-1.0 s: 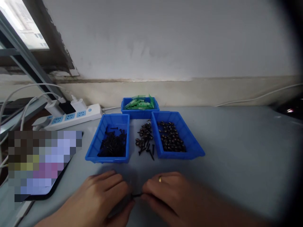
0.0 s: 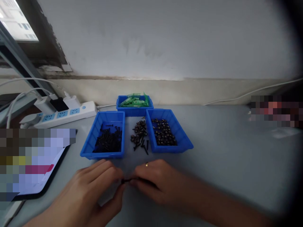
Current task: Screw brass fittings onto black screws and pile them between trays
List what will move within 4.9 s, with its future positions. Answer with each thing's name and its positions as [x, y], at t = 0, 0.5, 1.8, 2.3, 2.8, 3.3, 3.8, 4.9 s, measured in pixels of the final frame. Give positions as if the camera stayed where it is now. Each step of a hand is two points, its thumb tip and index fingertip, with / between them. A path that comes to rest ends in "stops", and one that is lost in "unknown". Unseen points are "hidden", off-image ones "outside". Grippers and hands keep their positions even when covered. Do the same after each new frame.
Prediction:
black screw with brass fitting: [128, 180] [128, 188] [133, 185] [131, 182] [133, 190] [131, 190] [132, 181] [133, 187]
left hand: [118, 182]/[122, 188] [121, 189]/[121, 200] [125, 190]/[128, 188] [122, 188]/[121, 193] [127, 192]/[130, 196] [127, 197]/[127, 196] [120, 186]/[122, 193] [129, 189]/[127, 198]
right hand: [132, 185]/[133, 191] [133, 191]/[133, 195] [132, 192]/[142, 193] [139, 183]/[142, 186] [134, 193]/[140, 197] [137, 203]/[136, 198] [139, 188]/[136, 186] [134, 191]/[142, 194]

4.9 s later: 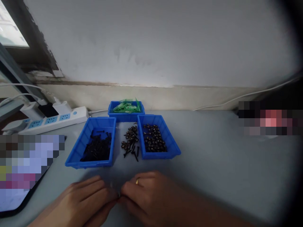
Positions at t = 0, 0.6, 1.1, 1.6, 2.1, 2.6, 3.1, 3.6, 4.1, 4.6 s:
black screw with brass fitting: [119, 195] [120, 189] [118, 190] [118, 200] [118, 198] [118, 196] [113, 199] [120, 193] [120, 192] [120, 190]
left hand: [113, 198]/[111, 208] [111, 196]/[113, 194] [110, 196]/[111, 193] [111, 199]/[115, 198] [107, 204]/[108, 218] [108, 198]/[113, 198] [104, 197]/[114, 205] [111, 194]/[114, 198] [108, 197]/[111, 198] [107, 195]/[112, 192]
right hand: [120, 200]/[129, 202] [126, 192]/[131, 197] [127, 194]/[130, 200] [124, 197]/[132, 204] [119, 210]/[131, 216] [124, 196]/[127, 201] [120, 202]/[121, 202] [122, 200]/[124, 200] [122, 199]/[122, 201] [121, 197]/[126, 195]

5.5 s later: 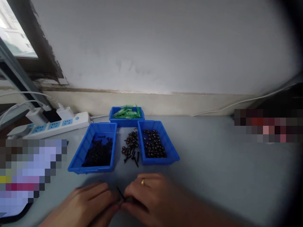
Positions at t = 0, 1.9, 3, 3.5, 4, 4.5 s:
black screw with brass fitting: [121, 195] [119, 196] [119, 203] [120, 200] [119, 194] [121, 202]
left hand: [115, 204]/[113, 215] [113, 198]/[113, 198] [113, 203]/[118, 205] [112, 202]/[111, 211] [112, 198]/[111, 202] [113, 202]/[112, 213]
right hand: [121, 208]/[130, 204] [125, 195]/[126, 198] [123, 204]/[122, 206] [119, 211]/[125, 205] [124, 198]/[125, 199] [122, 208]/[126, 207]

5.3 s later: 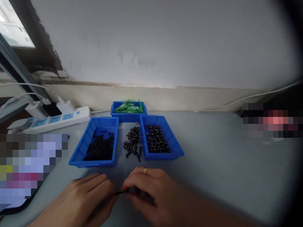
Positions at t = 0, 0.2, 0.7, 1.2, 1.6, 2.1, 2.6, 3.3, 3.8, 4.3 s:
black screw with brass fitting: [122, 192] [120, 193] [119, 191] [121, 186] [120, 187] [121, 189] [119, 193] [120, 192] [121, 197] [119, 189]
left hand: [112, 195]/[109, 205] [111, 196]/[109, 203] [113, 194]/[108, 204] [111, 192]/[109, 203] [112, 196]/[110, 203] [115, 195]/[123, 191] [114, 197]/[118, 201] [116, 195]/[110, 206] [115, 202]/[120, 200] [113, 194]/[111, 204]
right hand: [129, 198]/[121, 195] [130, 198]/[123, 198] [130, 196]/[122, 199] [130, 187]/[126, 188] [129, 189]/[125, 189] [126, 189]/[125, 193] [125, 191]/[124, 193] [127, 191]/[127, 197] [128, 195]/[127, 202] [128, 191]/[125, 194]

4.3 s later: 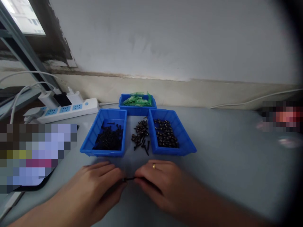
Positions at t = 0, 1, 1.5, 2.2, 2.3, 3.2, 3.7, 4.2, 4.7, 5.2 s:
black screw with brass fitting: [129, 179] [132, 187] [129, 185] [130, 179] [130, 181] [129, 191] [129, 179] [131, 186] [130, 182] [123, 169]
left hand: [123, 183]/[121, 191] [126, 189]/[133, 190] [122, 188]/[127, 191] [123, 192]/[124, 185] [124, 188]/[128, 184] [123, 186]/[120, 202] [121, 182]/[116, 193] [125, 194]/[122, 189] [124, 189]/[128, 190] [117, 176]/[122, 176]
right hand: [137, 181]/[134, 184] [135, 188]/[138, 195] [133, 190]/[136, 191] [137, 185]/[136, 186] [136, 187]/[137, 189] [135, 196]/[134, 198] [136, 183]/[140, 186] [137, 188]/[141, 193] [137, 188]/[138, 189] [137, 183]/[131, 169]

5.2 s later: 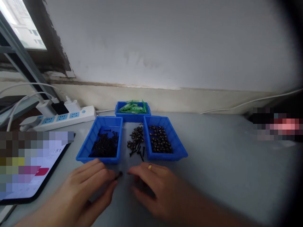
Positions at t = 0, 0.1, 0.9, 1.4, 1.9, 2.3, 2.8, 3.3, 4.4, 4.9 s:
black screw with brass fitting: [118, 176] [113, 166] [133, 156] [132, 155] [129, 165] [129, 173] [124, 187] [124, 189] [125, 192] [124, 193]
left hand: [111, 183]/[117, 183] [105, 172]/[108, 175] [116, 190]/[118, 200] [114, 193]/[116, 197] [114, 190]/[115, 198] [115, 192]/[115, 200] [114, 191]/[122, 183] [113, 192]/[112, 204] [112, 194]/[113, 207] [114, 191]/[112, 205]
right hand: [132, 189]/[126, 176] [134, 183]/[129, 173] [137, 181]/[130, 169] [134, 185]/[128, 171] [136, 183]/[129, 179] [137, 185]/[129, 182] [133, 197]/[129, 201] [131, 193]/[128, 191] [130, 198]/[136, 198] [128, 198]/[134, 198]

